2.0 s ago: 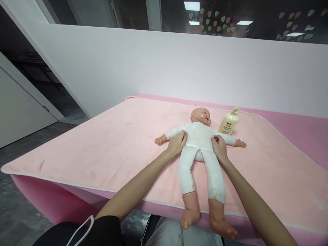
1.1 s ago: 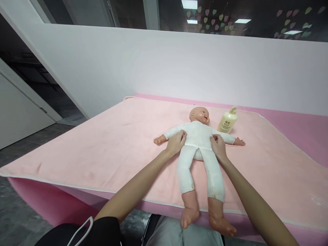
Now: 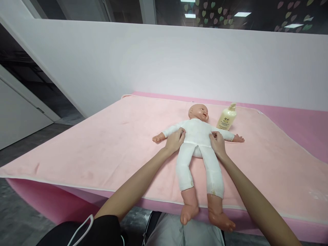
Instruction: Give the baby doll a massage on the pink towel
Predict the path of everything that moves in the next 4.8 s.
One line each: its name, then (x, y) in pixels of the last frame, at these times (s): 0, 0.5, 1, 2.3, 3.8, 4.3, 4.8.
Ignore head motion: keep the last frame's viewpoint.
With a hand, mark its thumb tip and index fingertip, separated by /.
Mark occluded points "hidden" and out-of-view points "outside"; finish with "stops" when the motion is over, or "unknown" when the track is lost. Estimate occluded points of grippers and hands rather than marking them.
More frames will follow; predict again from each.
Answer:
left hand: (184, 133)/(186, 134) (184, 133)/(186, 134) (184, 133)/(186, 134) (184, 133)/(186, 134) (209, 130)/(201, 103) unknown

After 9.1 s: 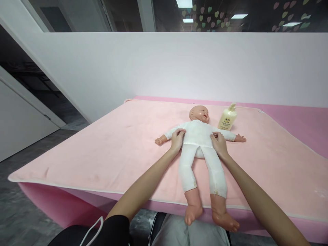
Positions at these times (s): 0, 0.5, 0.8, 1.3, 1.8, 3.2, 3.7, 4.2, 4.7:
left hand: (184, 133)/(186, 132) (184, 133)/(186, 132) (183, 133)/(186, 132) (183, 133)/(186, 132) (183, 133)/(186, 132) (179, 130)/(178, 128) (179, 130)/(175, 126) (181, 131)/(176, 126) (181, 131)/(171, 123)
right hand: (212, 134)/(212, 134) (212, 134)/(212, 134) (212, 134)/(212, 134) (212, 135)/(212, 134) (212, 135)/(212, 134) (234, 132)/(231, 132) (232, 132)/(231, 132) stops

